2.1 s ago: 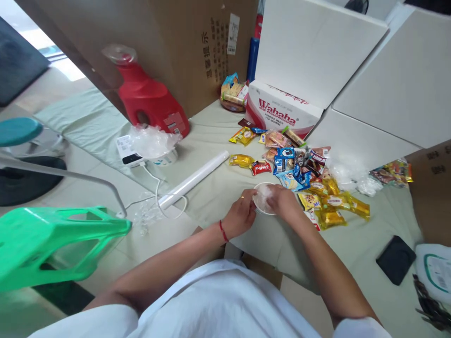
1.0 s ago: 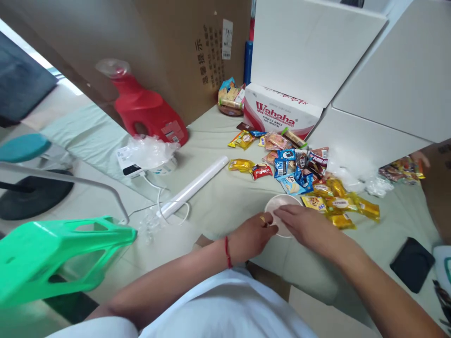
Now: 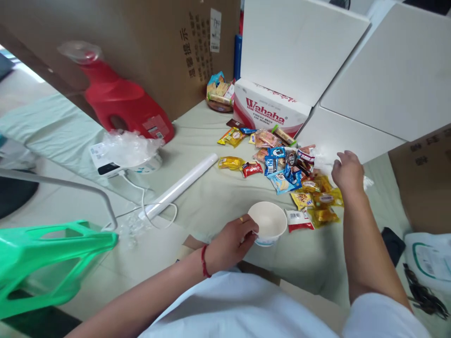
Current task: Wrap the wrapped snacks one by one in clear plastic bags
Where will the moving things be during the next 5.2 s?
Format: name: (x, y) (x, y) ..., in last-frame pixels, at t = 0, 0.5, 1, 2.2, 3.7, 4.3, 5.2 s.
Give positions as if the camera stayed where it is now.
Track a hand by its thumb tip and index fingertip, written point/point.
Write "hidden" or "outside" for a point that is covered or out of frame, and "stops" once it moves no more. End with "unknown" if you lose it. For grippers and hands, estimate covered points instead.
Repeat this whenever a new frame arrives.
white paper bowl: (267, 223) (371, 253) hidden hidden hidden hidden hidden
translucent pink plastic plate: (220, 103) (220, 103) (220, 103) (213, 113) (370, 250) (385, 176) (386, 162)
bunch of assorted snack packets: (220, 89) (220, 89) (220, 89) (211, 101) (248, 152) stops
red and white snack packet: (300, 221) (300, 221) (300, 221) (300, 221) hidden (279, 233) (270, 225)
left hand: (253, 235)/(257, 240) (277, 257)/(286, 244) (225, 216)/(227, 215) (216, 123)/(214, 120) unknown
right hand: (331, 164)/(329, 158) (378, 261)/(372, 259) unknown

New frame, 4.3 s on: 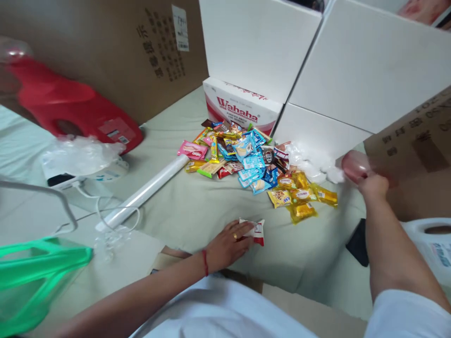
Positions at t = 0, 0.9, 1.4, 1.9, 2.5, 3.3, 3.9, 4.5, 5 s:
translucent pink plastic plate: (357, 167) (357, 151) stops
red and white snack packet: (254, 232) (242, 230) stops
clear plastic sheet: hidden (303, 165) (232, 231) (202, 257) (229, 235) (196, 222) (157, 252) (166, 256) (168, 269)
crumpled clear plastic wad: hidden hidden hidden hidden (254, 244) (225, 233) (280, 190) (281, 186) (281, 186)
left hand: (246, 247)/(256, 238) (206, 236)/(214, 229) (215, 247)/(220, 242) (192, 248)/(191, 244) (188, 223)/(185, 225) (189, 223)/(182, 226) (180, 260)/(170, 265) (169, 232)/(166, 229) (170, 240)/(170, 238)
right hand: (358, 174)/(361, 175) (314, 164)/(313, 168) (248, 228)/(255, 226) (248, 247)/(254, 245) (254, 222)/(255, 220) unknown

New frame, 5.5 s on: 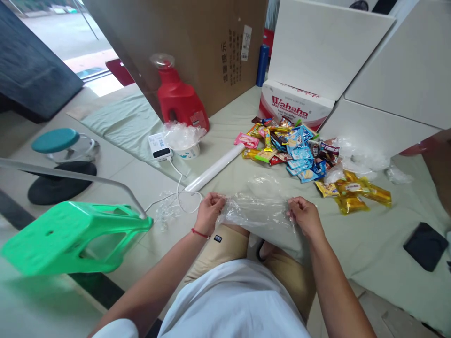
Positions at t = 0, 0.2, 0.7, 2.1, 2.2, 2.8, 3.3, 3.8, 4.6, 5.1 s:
red and white snack packet: (301, 209) (301, 209) (301, 209) (290, 195) (302, 183) (280, 201) (303, 173) (269, 197) (263, 199) (263, 199)
clear plastic sheet: (256, 207) (257, 204) (270, 211) (270, 208) (270, 208) (270, 208) (270, 208) (270, 208) (270, 208) (266, 199)
blue snack packet: hidden hidden hidden hidden hidden hidden hidden (306, 173) (306, 170) (273, 198)
left hand: (227, 195)/(221, 197) (219, 195)/(221, 191) (251, 192)/(253, 183) (263, 200)/(265, 184) (263, 201)/(265, 184) (259, 194)/(266, 183) (260, 193)/(265, 182) (247, 185)/(250, 174) (244, 181)/(245, 171) (240, 232)/(249, 228)
right hand: (288, 198)/(289, 205) (290, 201)/(290, 207) (308, 213)/(305, 219) (291, 199)/(289, 195) (302, 188)/(299, 184) (284, 207)/(281, 203) (304, 181)/(304, 172) (272, 195)/(273, 193) (308, 168)/(306, 166) (269, 220)/(267, 209)

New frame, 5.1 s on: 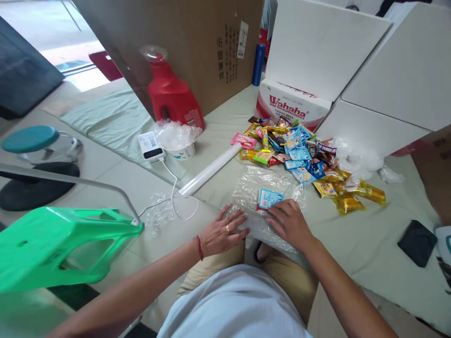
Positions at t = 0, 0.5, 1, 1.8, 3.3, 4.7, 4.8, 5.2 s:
red and white snack packet: (259, 204) (259, 204) (259, 204) (268, 205) hidden (404, 169) stops
clear plastic sheet: (266, 202) (270, 200) (264, 193) (266, 197) (270, 195) (404, 169) stops
clear plastic sheet: (390, 175) (390, 175) (390, 175) (390, 175) (390, 175) (390, 175) (390, 175) (404, 181)
left hand: (239, 236)/(248, 232) (236, 207)/(238, 210) (226, 172)/(227, 167) (254, 195)/(256, 183) (271, 197)/(262, 187) (253, 198)/(257, 196) stops
right hand: (269, 223)/(267, 212) (292, 228)/(289, 231) (295, 184)/(293, 180) (269, 185)/(266, 188) (286, 200)/(284, 200) unknown

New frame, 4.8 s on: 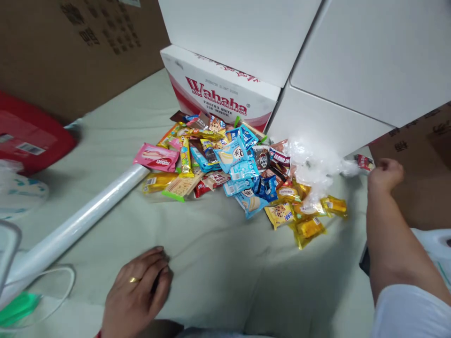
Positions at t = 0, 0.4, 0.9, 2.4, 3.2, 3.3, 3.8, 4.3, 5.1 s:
clear plastic sheet: (350, 168) (365, 181) (250, 236) (232, 250) (231, 273) (228, 274) (219, 245) (201, 236) (202, 250)
crumpled clear plastic wad: hidden hidden (256, 240) (255, 178) stops
left hand: (166, 268)/(171, 265) (161, 272)/(165, 268) (226, 284)/(226, 267) (161, 325)/(172, 300) (167, 319)/(173, 311) outside/(201, 325) (127, 308)/(153, 287) (126, 288)/(140, 282) (103, 319)/(110, 307)
right hand: (377, 169)/(376, 162) (364, 189)/(372, 193) (244, 295)/(252, 282) (254, 322)/(261, 297) (227, 302)/(237, 286) (216, 315)/(225, 289) (236, 293)/(243, 267) (228, 294)/(237, 266) (245, 277)/(250, 260)

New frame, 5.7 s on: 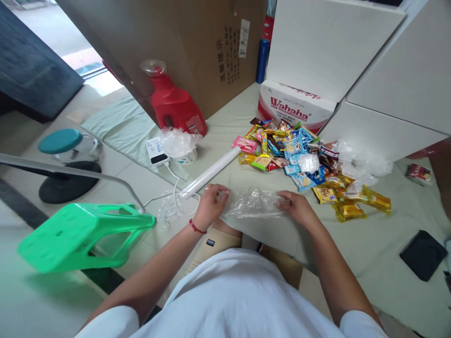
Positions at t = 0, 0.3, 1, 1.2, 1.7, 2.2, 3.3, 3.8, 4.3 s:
clear plastic sheet: (255, 203) (252, 207) (277, 204) (286, 200) (273, 203) (279, 212) (267, 213) stops
light blue snack packet: (302, 182) (302, 182) (302, 182) (302, 182) (302, 182) (302, 182) (313, 196) (266, 208) (266, 208)
blue cracker packet: hidden hidden (318, 176) (318, 176) (318, 176) (318, 176) (318, 176) (317, 174) (307, 185)
left hand: (227, 198)/(227, 195) (255, 175)/(250, 183) (260, 194)/(252, 197) (261, 193)/(252, 200) (246, 191)/(240, 193) (239, 189)/(245, 188) (262, 200)/(269, 190) (251, 199)/(258, 187) (241, 196)/(247, 186)
right hand: (280, 204)/(280, 193) (281, 210)/(273, 212) (316, 220)/(309, 219) (330, 218)/(332, 207) (307, 227)/(299, 227) (327, 231)/(320, 222) (324, 198)/(315, 204) (293, 181)/(290, 174) (308, 176)/(305, 176)

